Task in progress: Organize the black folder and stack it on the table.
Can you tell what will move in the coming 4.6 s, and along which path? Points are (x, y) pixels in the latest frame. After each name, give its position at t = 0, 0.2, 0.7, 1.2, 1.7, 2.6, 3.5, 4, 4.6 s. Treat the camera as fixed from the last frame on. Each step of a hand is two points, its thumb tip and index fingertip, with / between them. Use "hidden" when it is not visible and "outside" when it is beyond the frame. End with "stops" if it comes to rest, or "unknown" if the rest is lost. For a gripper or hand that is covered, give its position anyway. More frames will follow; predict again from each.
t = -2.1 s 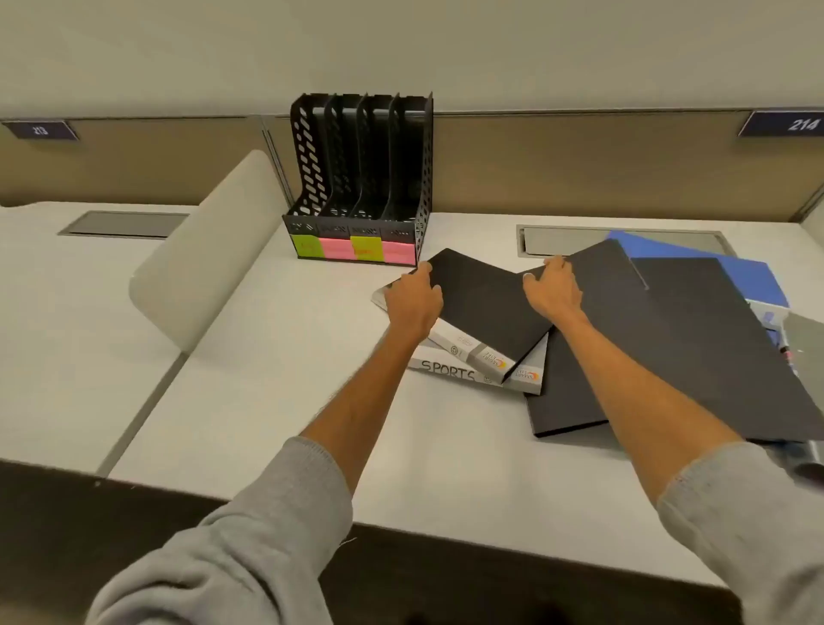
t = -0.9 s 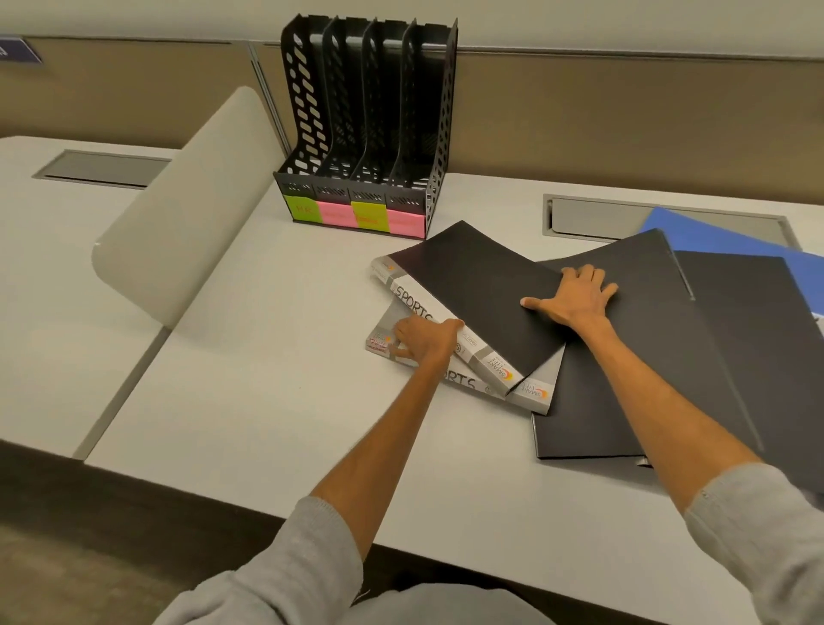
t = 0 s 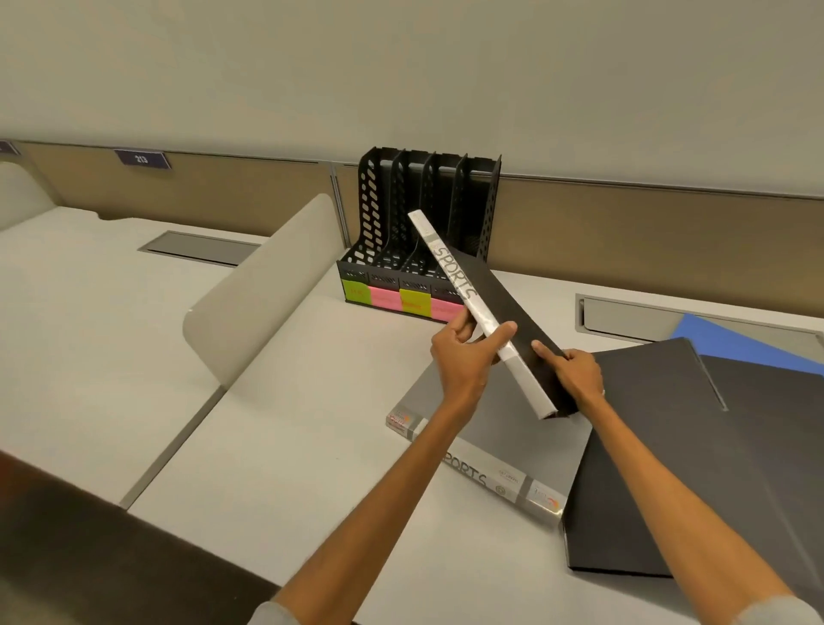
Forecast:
black SPORTS folder: (498, 317) (471, 318) (349, 348) (300, 382) (293, 384) (286, 380) stops
grey SPORTS folder: (500, 432) (500, 432) (500, 432) (500, 432) (500, 432) (500, 432) (476, 411) (453, 356) (433, 306)
left hand: (514, 325)/(493, 304) (445, 321)/(433, 306) (279, 356)/(283, 349) (239, 372)/(244, 371) (231, 386)/(234, 372) (305, 394)/(314, 385) (404, 410)/(389, 398) (396, 325)/(395, 324) (446, 362)/(424, 317)
right hand: (535, 342)/(557, 372) (513, 338)/(528, 368) (388, 367)/(408, 387) (330, 400)/(359, 400) (300, 409)/(335, 402) (371, 403)/(391, 393) (513, 447)/(563, 450) (492, 400)/(541, 412) (453, 364)/(477, 378)

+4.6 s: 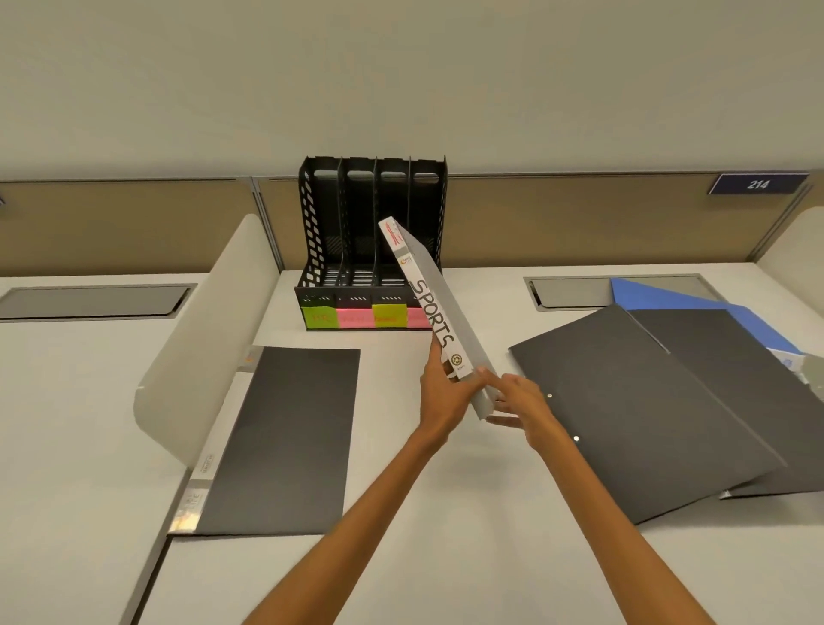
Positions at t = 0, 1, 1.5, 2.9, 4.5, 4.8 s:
grey SPORTS folder: (443, 316) (398, 357) (300, 424) (270, 436) stops
black FINANCE folder: (644, 406) (644, 406) (644, 406) (644, 406) (623, 382) (637, 336)
left hand: (487, 370)/(445, 329) (354, 404)/(347, 358) (231, 467)/(210, 443) (290, 435)/(290, 434) (579, 382)/(549, 364) (625, 314)/(582, 298)
right hand: (479, 369)/(494, 377) (427, 418)/(434, 407) (332, 451)/(348, 431) (365, 448)/(384, 428) (651, 363)/(682, 358) (645, 335)/(656, 343)

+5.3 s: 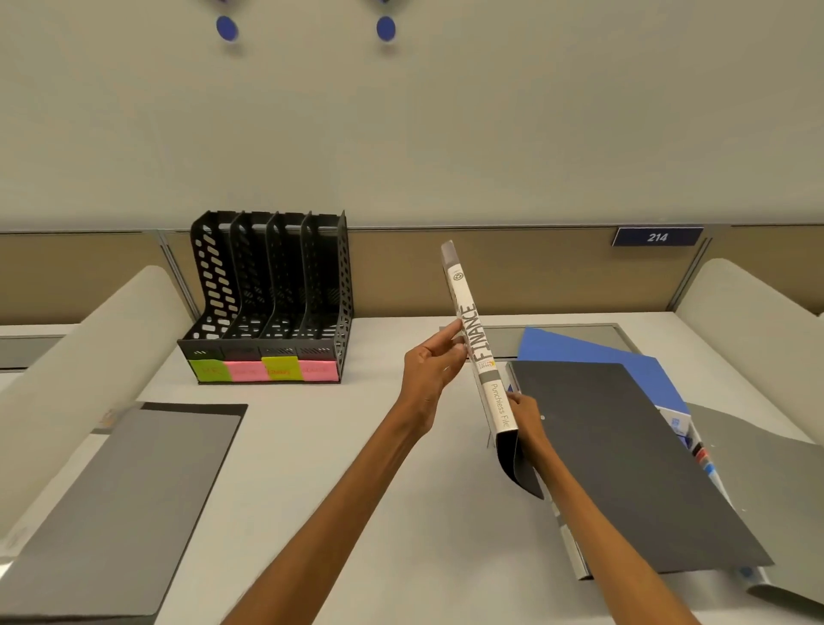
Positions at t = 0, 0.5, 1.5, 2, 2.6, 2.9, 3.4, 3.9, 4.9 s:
black FINANCE folder: (492, 367) (465, 372) (257, 477) (229, 501) (243, 500) (247, 492) stops
black FINANCE folder: (627, 457) (627, 457) (627, 457) (627, 457) (627, 457) (627, 457) (627, 457) (627, 457) (610, 455)
left hand: (460, 348)/(461, 325) (440, 351)/(437, 326) (196, 492)/(198, 476) (158, 521)/(160, 496) (168, 517)/(167, 489) (231, 498)/(237, 480) (398, 460)/(398, 448) (554, 463)/(524, 453) (577, 457)/(563, 457)
right hand: (494, 392)/(490, 402) (464, 394)/(462, 410) (325, 457)/(358, 453) (257, 509)/(328, 478) (259, 513)/(311, 484) (302, 492)/(337, 475) (446, 439)/(464, 430) (596, 454)/(621, 451) (662, 461)/(695, 491)

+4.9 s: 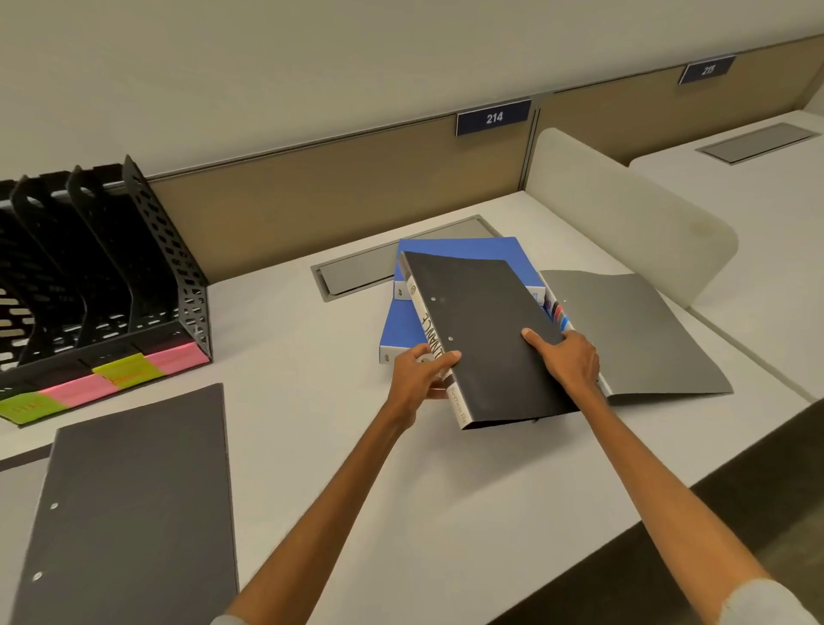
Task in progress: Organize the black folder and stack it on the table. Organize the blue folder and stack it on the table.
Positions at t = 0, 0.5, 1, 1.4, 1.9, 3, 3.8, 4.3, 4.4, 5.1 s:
black FINANCE folder: (489, 338) (487, 285) (488, 271) (458, 281) (285, 325) (90, 511) (102, 540) (118, 533) stops
left hand: (456, 353)/(446, 356) (462, 294)/(468, 281) (474, 288)/(476, 259) (422, 283)/(434, 290) (251, 370)/(255, 356) (6, 605)/(8, 587) outside (110, 554)/(107, 524) (151, 530)/(146, 501) (424, 371)/(384, 370)
right hand: (527, 329)/(556, 343) (518, 303)/(529, 333) (501, 316)/(509, 335) (497, 300)/(498, 333) (373, 318)/(395, 331) (195, 465)/(236, 459) (188, 525)/(221, 495) (300, 473)/(321, 457) (328, 453)/(348, 438) (528, 338)/(539, 332)

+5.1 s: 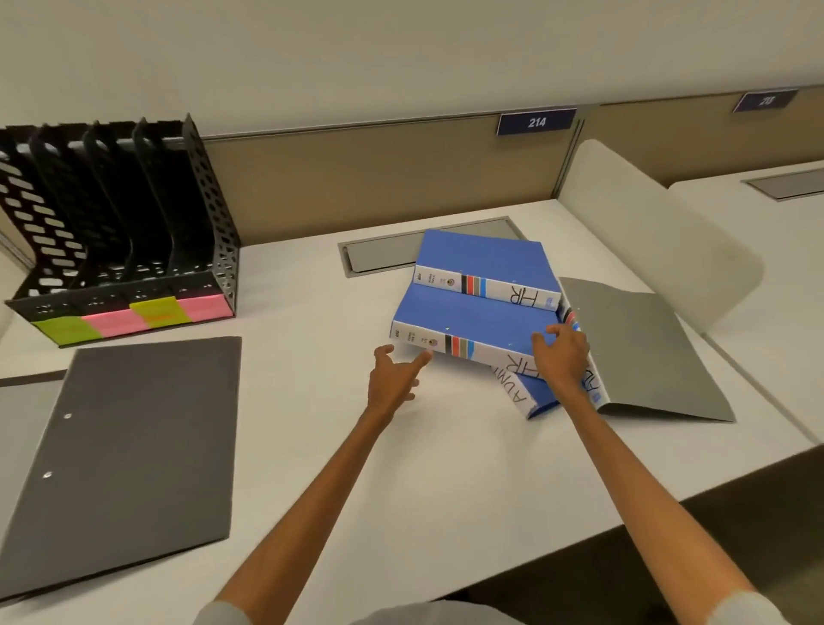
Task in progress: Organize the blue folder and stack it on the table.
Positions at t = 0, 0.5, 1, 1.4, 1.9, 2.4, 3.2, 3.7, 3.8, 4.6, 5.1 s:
blue HR folder: (476, 326) (481, 326) (473, 292) (458, 258) (420, 233) (386, 234) (337, 285) (300, 380) (299, 387) (299, 392) (295, 396)
left hand: (430, 350)/(393, 345) (421, 313)/(403, 320) (378, 251)/(385, 250) (390, 217)/(351, 184) (439, 251)/(396, 212) (479, 287)/(400, 249) (310, 343)/(270, 317) (247, 459)/(228, 438) (246, 474)/(232, 456) (237, 477)/(218, 450) (306, 411)/(295, 391)
right hand: (535, 336)/(548, 332) (537, 332)/(550, 341) (533, 304)/(528, 306) (524, 291)/(506, 306) (481, 283)/(469, 294) (445, 289)/(427, 305) (398, 348)/(403, 340) (353, 423)/(376, 404) (349, 429)/(374, 408) (344, 443)/(375, 417) (377, 383)/(397, 367)

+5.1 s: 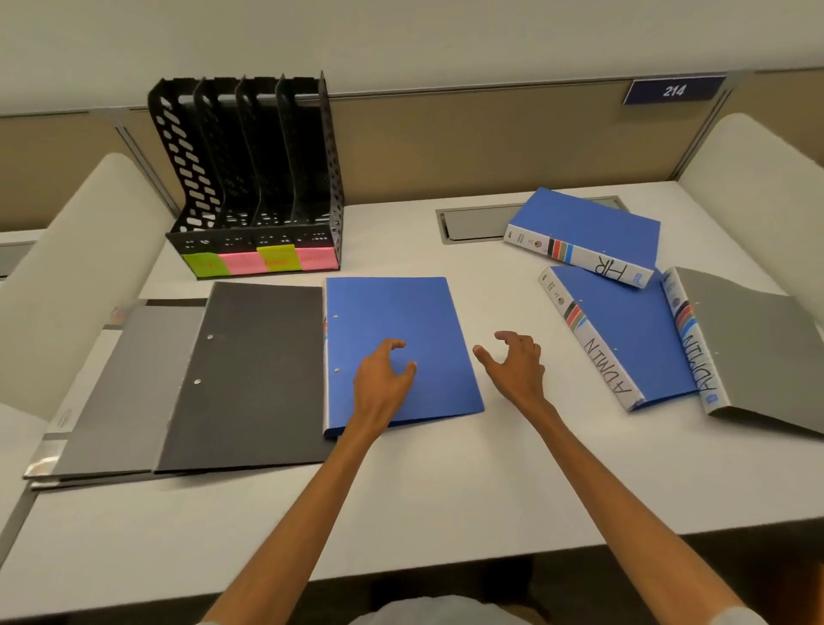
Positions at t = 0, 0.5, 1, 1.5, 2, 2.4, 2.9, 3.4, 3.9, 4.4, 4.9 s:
blue HR folder: (586, 235) (586, 235) (581, 235) (576, 241) (565, 242) (565, 221) (566, 186) (547, 185) (502, 164) (444, 191) (399, 249)
left hand: (412, 363)/(402, 344) (521, 309)/(495, 294) (548, 230)/(510, 225) (545, 226)/(510, 222) (542, 207)/(515, 198) (540, 163)/(519, 157) (572, 86)/(540, 79) (570, 73)/(540, 52) (588, 203)/(540, 186) (474, 255)/(448, 227) (391, 317)/(365, 284)
right hand: (478, 348)/(497, 336) (590, 283)/(600, 277) (645, 252)/(662, 249) (623, 259)/(651, 254) (621, 262)/(648, 257) (647, 234)/(651, 239) (648, 222)/(632, 240) (624, 231)/(599, 236) (561, 220)/(573, 212) (484, 250)/(481, 263) (443, 309)/(447, 317)

